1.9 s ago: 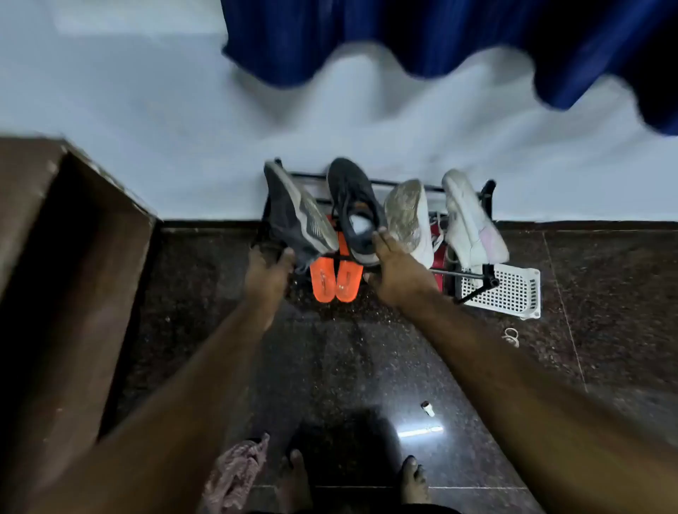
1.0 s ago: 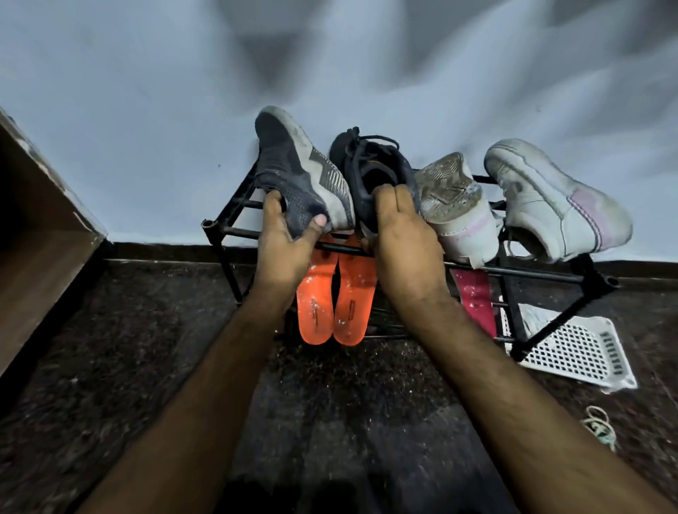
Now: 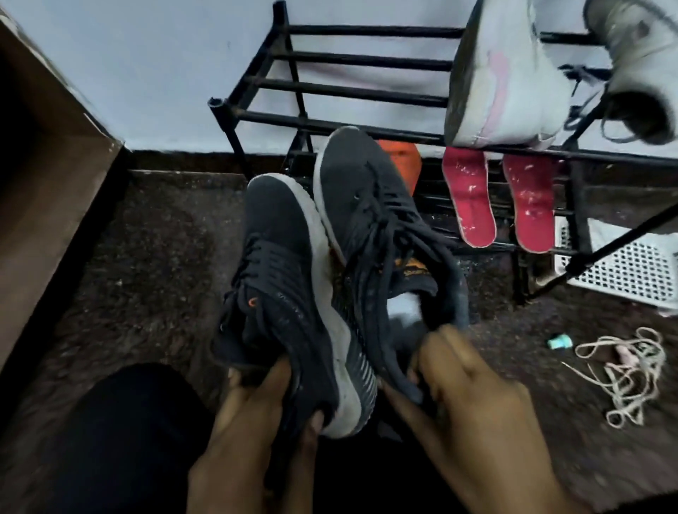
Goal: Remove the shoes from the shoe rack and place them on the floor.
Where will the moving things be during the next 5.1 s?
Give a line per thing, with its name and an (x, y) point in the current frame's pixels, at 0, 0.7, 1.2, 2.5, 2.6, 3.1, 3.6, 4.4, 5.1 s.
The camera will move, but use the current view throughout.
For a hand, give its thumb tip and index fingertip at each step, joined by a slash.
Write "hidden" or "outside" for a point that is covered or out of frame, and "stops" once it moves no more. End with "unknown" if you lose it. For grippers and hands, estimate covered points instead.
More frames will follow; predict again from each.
dark gray sneaker: (291, 302) (313, 358) (315, 359) (313, 342) stops
dark gray sneaker: (387, 260) (381, 334) (376, 357) (367, 341) stops
white sneaker with pink trim: (506, 74) (506, 74) (506, 74) (506, 74) (506, 74) (506, 74) (506, 74) (437, 56) (502, 76)
white sneaker with pink trim: (638, 64) (638, 64) (638, 64) (638, 64) (638, 64) (638, 64) (638, 64) outside (594, 89)
left hand: (307, 398)/(300, 338) (321, 437)/(318, 384) (315, 431)/(327, 382) (476, 237)/(474, 198) (515, 212)/(515, 166) (574, 164)/(590, 122) (464, 157)/(558, 83) (421, 155)/(438, 48) (515, 238)/(490, 196)
right hand: (379, 375)/(424, 370) (369, 429)/(381, 416) (368, 437)/(378, 425) (547, 224)/(547, 230) (607, 187)/(603, 197) (673, 142)/outside (618, 144)/outside (667, 161)/outside (589, 202)/(628, 177)

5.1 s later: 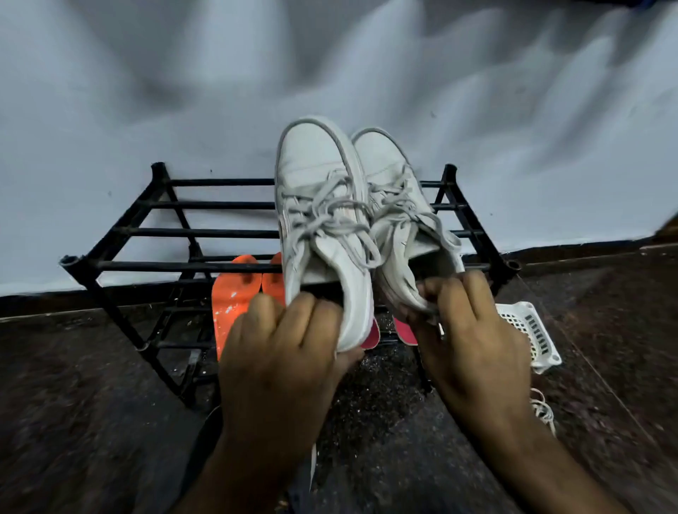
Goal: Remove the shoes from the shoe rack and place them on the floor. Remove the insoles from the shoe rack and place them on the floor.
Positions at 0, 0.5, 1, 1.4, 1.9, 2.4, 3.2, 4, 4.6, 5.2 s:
white sneaker with pink trim: (323, 228) (331, 370) (338, 495) (392, 488) (407, 485) stops
white sneaker with pink trim: (403, 223) (401, 361) (400, 513) outside (411, 454) (353, 445) (350, 441) (349, 455) stops
small cream plastic cap: outside outside outside outside outside outside hidden outside (476, 461) hidden

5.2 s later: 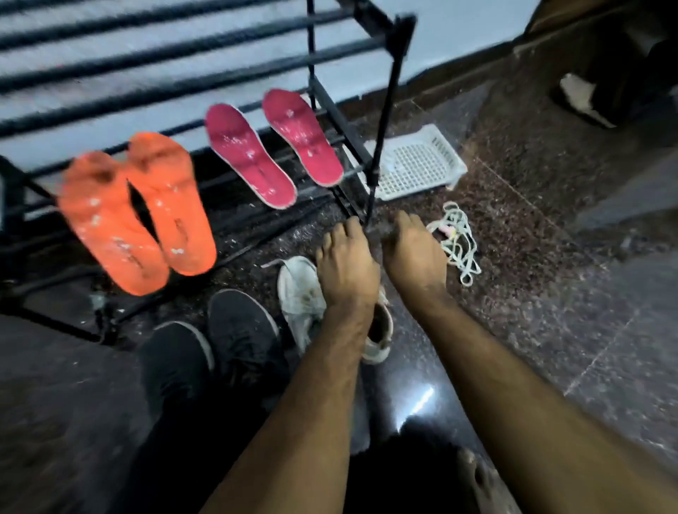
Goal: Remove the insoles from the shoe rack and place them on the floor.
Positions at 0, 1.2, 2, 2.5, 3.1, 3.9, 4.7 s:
orange insole: (111, 223) (119, 224) (150, 266) (310, 272) (446, 342) (429, 334) (429, 344)
orange insole: (172, 203) (174, 201) (229, 222) (379, 272) (502, 358) (473, 351) (475, 353)
left hand: (362, 244)/(355, 227) (93, 222)/(76, 227) (123, 272)/(127, 253) (291, 265)/(291, 252) (443, 338)/(432, 329) (432, 344)/(417, 318) (241, 158)/(229, 155)
right hand: (385, 235)/(393, 227) (159, 210)/(169, 200) (239, 229)/(230, 214) (393, 279)/(386, 273) (519, 372)/(518, 359) (476, 332)/(485, 325) (298, 133)/(299, 121)

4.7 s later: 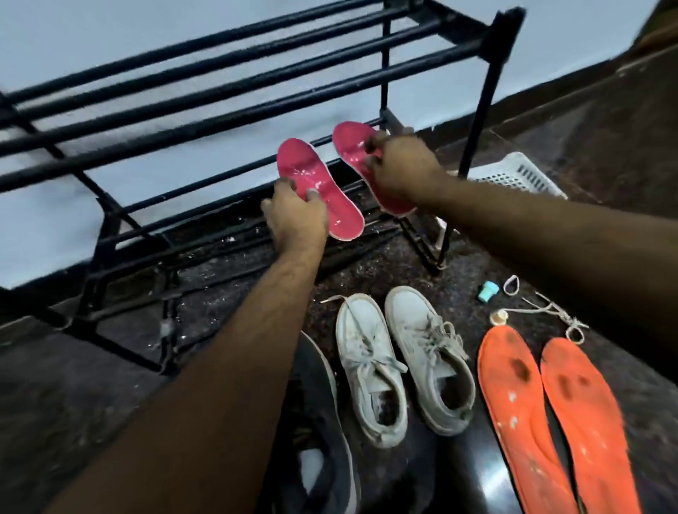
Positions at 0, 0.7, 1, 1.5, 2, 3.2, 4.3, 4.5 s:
pink insole: (320, 189) (318, 199) (399, 238) (625, 407) (645, 446) (662, 438) stops
pink insole: (369, 167) (388, 190) (506, 264) outside outside outside stops
left hand: (306, 187)/(295, 185) (323, 225)/(273, 186) (429, 273)/(401, 227) (664, 452)/(627, 390) (655, 462)/(630, 429) (446, 278)/(425, 246) (497, 226)/(481, 210) (503, 233)/(492, 226)
right hand: (367, 160)/(369, 149) (400, 193)/(399, 165) (522, 274)/(518, 244) outside outside (480, 270)/(477, 258) (464, 200)/(456, 184) (472, 200)/(468, 188)

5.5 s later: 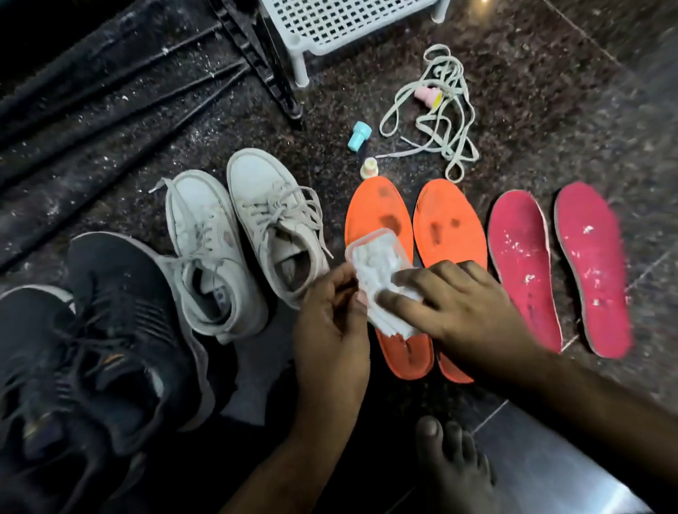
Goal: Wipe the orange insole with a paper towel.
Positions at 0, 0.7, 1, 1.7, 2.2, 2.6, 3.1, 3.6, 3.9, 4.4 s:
small clear tub of paper towels: (381, 278) (349, 344) (352, 344) (353, 358) stops
left hand: (357, 294)/(355, 268) (341, 369)/(333, 336) (352, 372)/(333, 338) (280, 475)/(244, 402) (283, 490)/(239, 408) unknown
right hand: (410, 297)/(386, 284) (385, 365)/(352, 350) (388, 406)/(351, 345) (367, 386)/(352, 349) (374, 367)/(357, 352) unknown

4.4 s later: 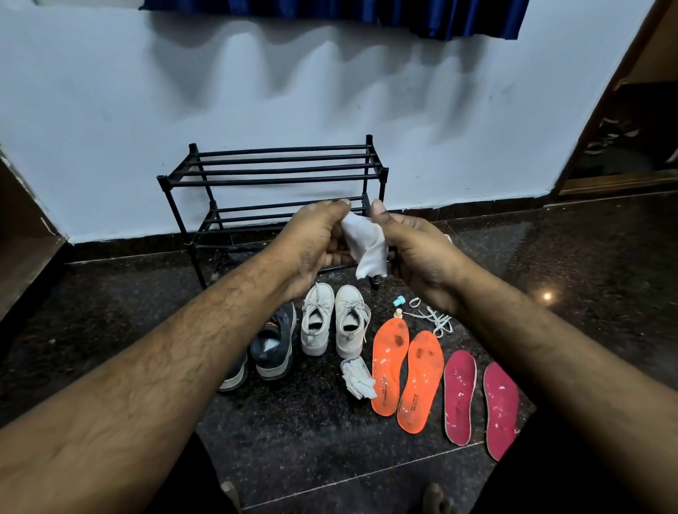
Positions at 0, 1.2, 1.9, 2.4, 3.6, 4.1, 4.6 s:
white paper towel: (367, 244) (356, 280) (352, 241) (405, 218) (404, 384) (399, 373) (401, 366)
left hand: (348, 205)/(357, 217) (348, 227)/(350, 250) (357, 215)/(356, 219) (392, 200)/(378, 187) (387, 368)/(379, 356) (377, 364)/(366, 357) (379, 352)/(384, 351)
right hand: (372, 203)/(354, 234) (371, 253)/(374, 271) (378, 217)/(398, 219) (403, 202)/(404, 195) (406, 377)/(408, 381) (402, 370)/(403, 370) (405, 360)/(404, 360)

